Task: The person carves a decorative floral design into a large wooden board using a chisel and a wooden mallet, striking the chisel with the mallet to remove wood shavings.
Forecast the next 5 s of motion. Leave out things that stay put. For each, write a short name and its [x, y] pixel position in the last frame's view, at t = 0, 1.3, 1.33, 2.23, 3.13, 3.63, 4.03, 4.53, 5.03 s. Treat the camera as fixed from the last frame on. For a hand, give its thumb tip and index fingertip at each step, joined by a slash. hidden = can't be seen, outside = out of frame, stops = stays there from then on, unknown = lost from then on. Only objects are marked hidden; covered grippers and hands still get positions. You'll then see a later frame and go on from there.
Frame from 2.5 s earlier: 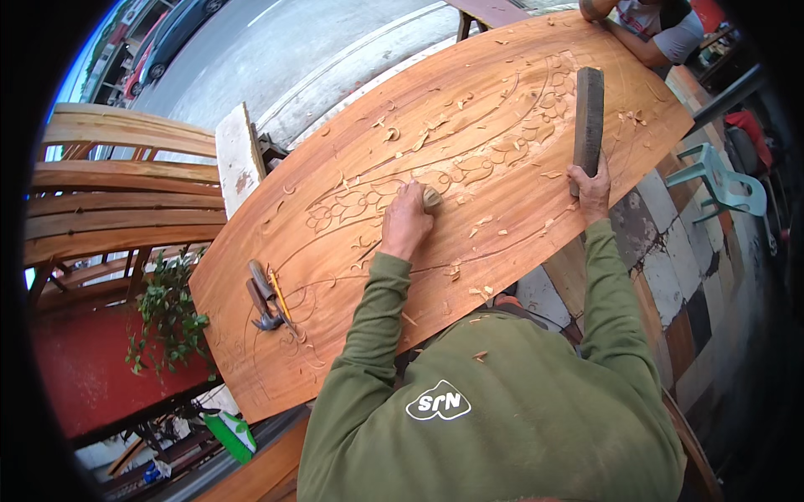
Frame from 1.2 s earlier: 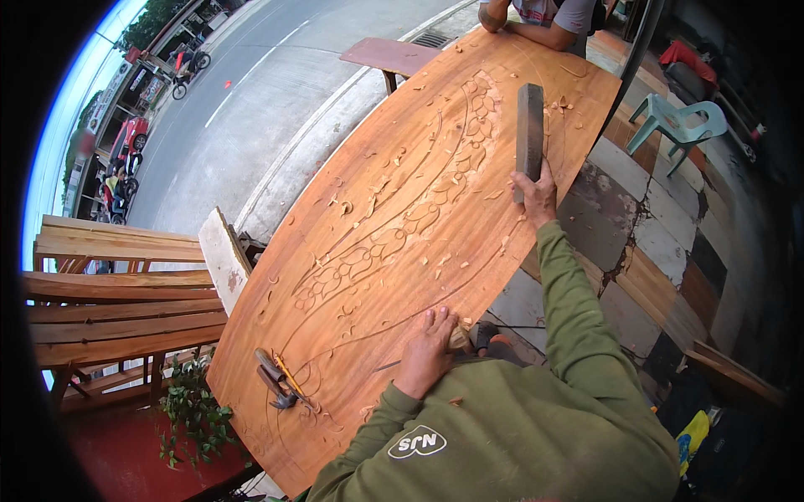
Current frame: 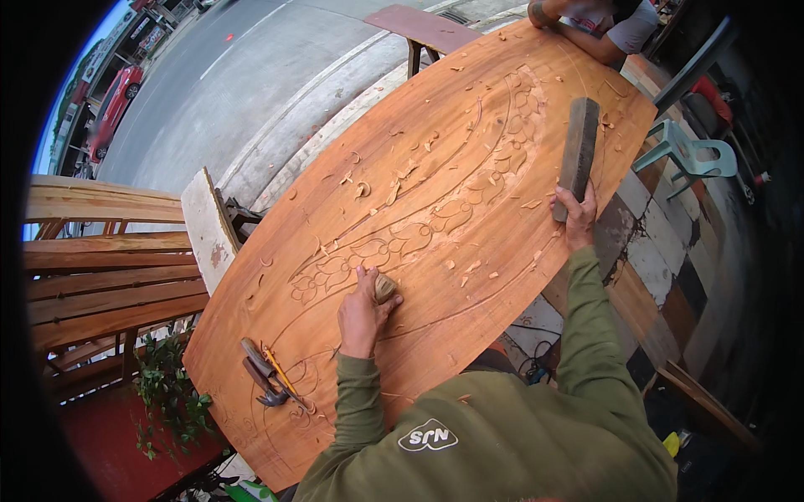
wood-handled flat chisel: [379, 295] [383, 286] [382, 288] [385, 286] [410, 296] [376, 307] stops
dark wooden block mallet: [577, 156] [573, 191] [571, 189] [575, 189] [578, 191] [582, 196] [576, 191] [581, 190] [586, 183]
left hand: [400, 299]/[373, 269] [402, 291]/[375, 265] [402, 292]/[375, 265] [407, 290]/[382, 271] [455, 288]/[450, 264] [359, 230]/[317, 214] [348, 164]/[327, 162] [526, 206]/[514, 185] [454, 281]/[442, 248]
right hand: [562, 188]/[570, 171] [533, 224]/[543, 217] [532, 225]/[542, 217] [532, 228]/[543, 219] [537, 227]/[545, 220] [544, 228]/[546, 221] [539, 224]/[543, 218] [544, 220]/[546, 214] [549, 211]/[555, 204]

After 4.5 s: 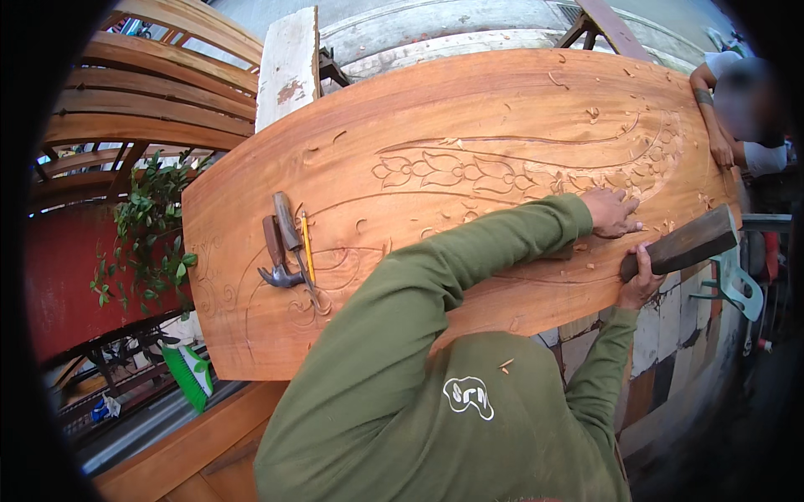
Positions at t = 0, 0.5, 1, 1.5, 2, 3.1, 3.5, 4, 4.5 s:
dark wooden block mallet: [683, 246] [687, 244] [685, 233] [685, 230] [684, 231] [684, 237] [682, 235] [703, 229] [683, 240]
left hand: [640, 228]/[632, 202] [552, 250]/[563, 214] [545, 233]/[557, 198] [546, 231]/[555, 193] [546, 231]/[554, 193] [559, 242]/[557, 196] [582, 289]/[559, 283] outside outside

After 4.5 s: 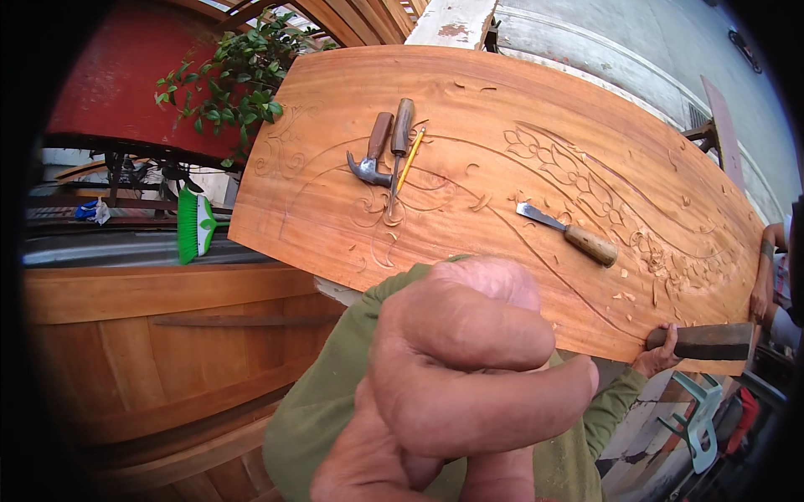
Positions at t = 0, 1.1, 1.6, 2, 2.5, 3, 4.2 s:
left hand: outside [614, 278]/[626, 245] [614, 275]/[628, 242] [613, 275]/[628, 242] [614, 276]/[628, 243] [615, 275]/[628, 241] [608, 270]/[625, 242]

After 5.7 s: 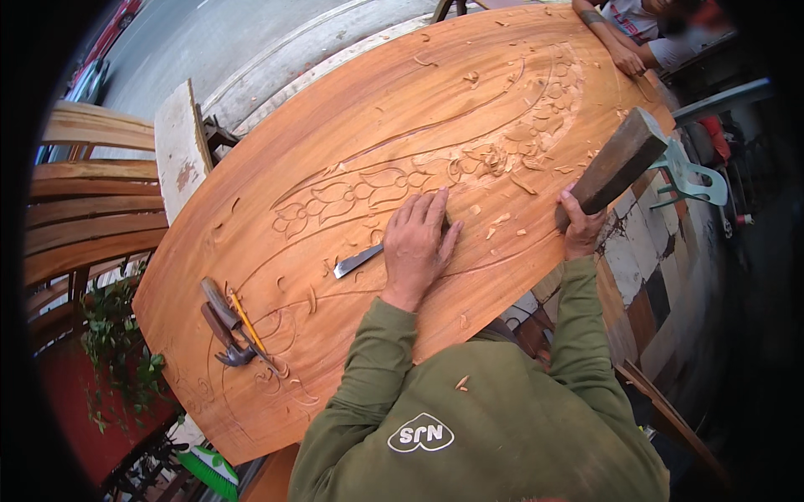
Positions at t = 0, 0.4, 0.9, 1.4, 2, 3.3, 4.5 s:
left hand: [455, 224]/[442, 189] [463, 225]/[447, 189] [465, 227]/[448, 189] [457, 235]/[439, 194] [356, 173]/[333, 152] [305, 212]/[282, 197] [266, 178]/[252, 167]

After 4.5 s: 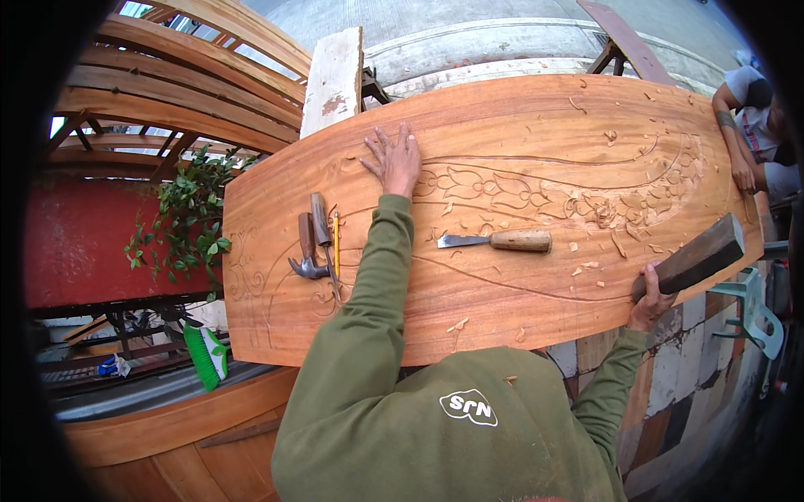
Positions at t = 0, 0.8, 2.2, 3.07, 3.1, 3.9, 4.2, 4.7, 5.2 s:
wood-handled flat chisel: [496, 240] [496, 240] [496, 240] [562, 246] [562, 241] [545, 233] [543, 230] [537, 233] [532, 231]
dark wooden block mallet: [692, 259] [694, 262] [697, 260] [678, 349] [675, 342] [558, 304] [539, 292] [525, 318] [514, 333]
left hand: [409, 140]/[399, 126] [384, 146]/[376, 134] [525, 260]/[526, 225] [581, 273]/[599, 257] [582, 270]/[598, 256] [563, 254]/[563, 247] [555, 258]/[556, 251] [551, 257]/[553, 246] [547, 257]/[548, 247]
right hand: [651, 268]/[658, 261] [655, 268]/[658, 268] [654, 266]/[657, 264] [627, 320]/[655, 310] [618, 327]/[649, 314] [580, 311]/[609, 302] [575, 303]/[594, 289] [575, 293]/[589, 283] [573, 295]/[586, 286]

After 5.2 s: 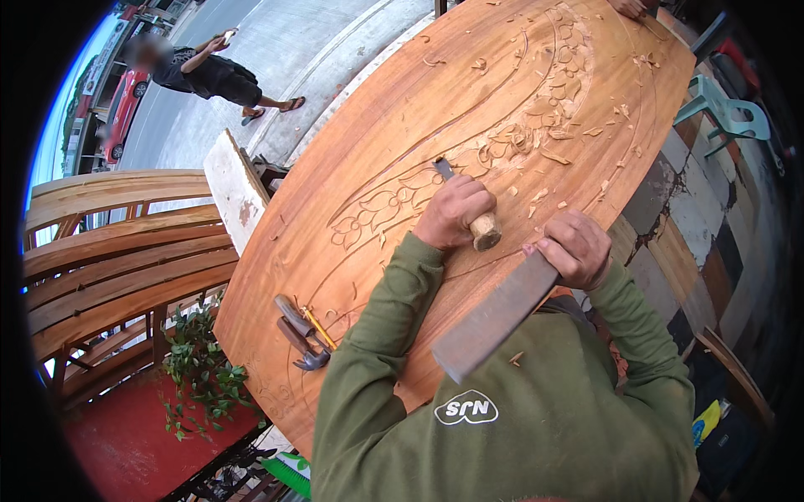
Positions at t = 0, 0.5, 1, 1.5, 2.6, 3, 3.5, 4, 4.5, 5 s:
wood-handled flat chisel: [466, 205] [461, 198] [476, 210] [475, 200] [448, 218] [465, 211] [463, 210] stops
dark wooden block mallet: [504, 310] [496, 267] [510, 274] [523, 303] [498, 302] [502, 315] [524, 343] [495, 268] [517, 327] [492, 275]
left hand: [495, 218]/[488, 210] [490, 215]/[480, 207] [499, 228]/[494, 218] [503, 212]/[497, 203] [475, 234]/[471, 222] [491, 228]/[487, 217] [491, 227]/[485, 216] [489, 230]/[484, 219] [488, 231]/[486, 219] [482, 226]/[479, 216]
right hand: [539, 236]/[540, 224] [536, 228]/[532, 214] [541, 252]/[548, 225] [539, 253]/[561, 226] [528, 265]/[533, 243] [521, 258]/[536, 243] [525, 262]/[546, 250] [529, 245]/[535, 231] [534, 248]/[534, 238] [528, 232]/[522, 217]

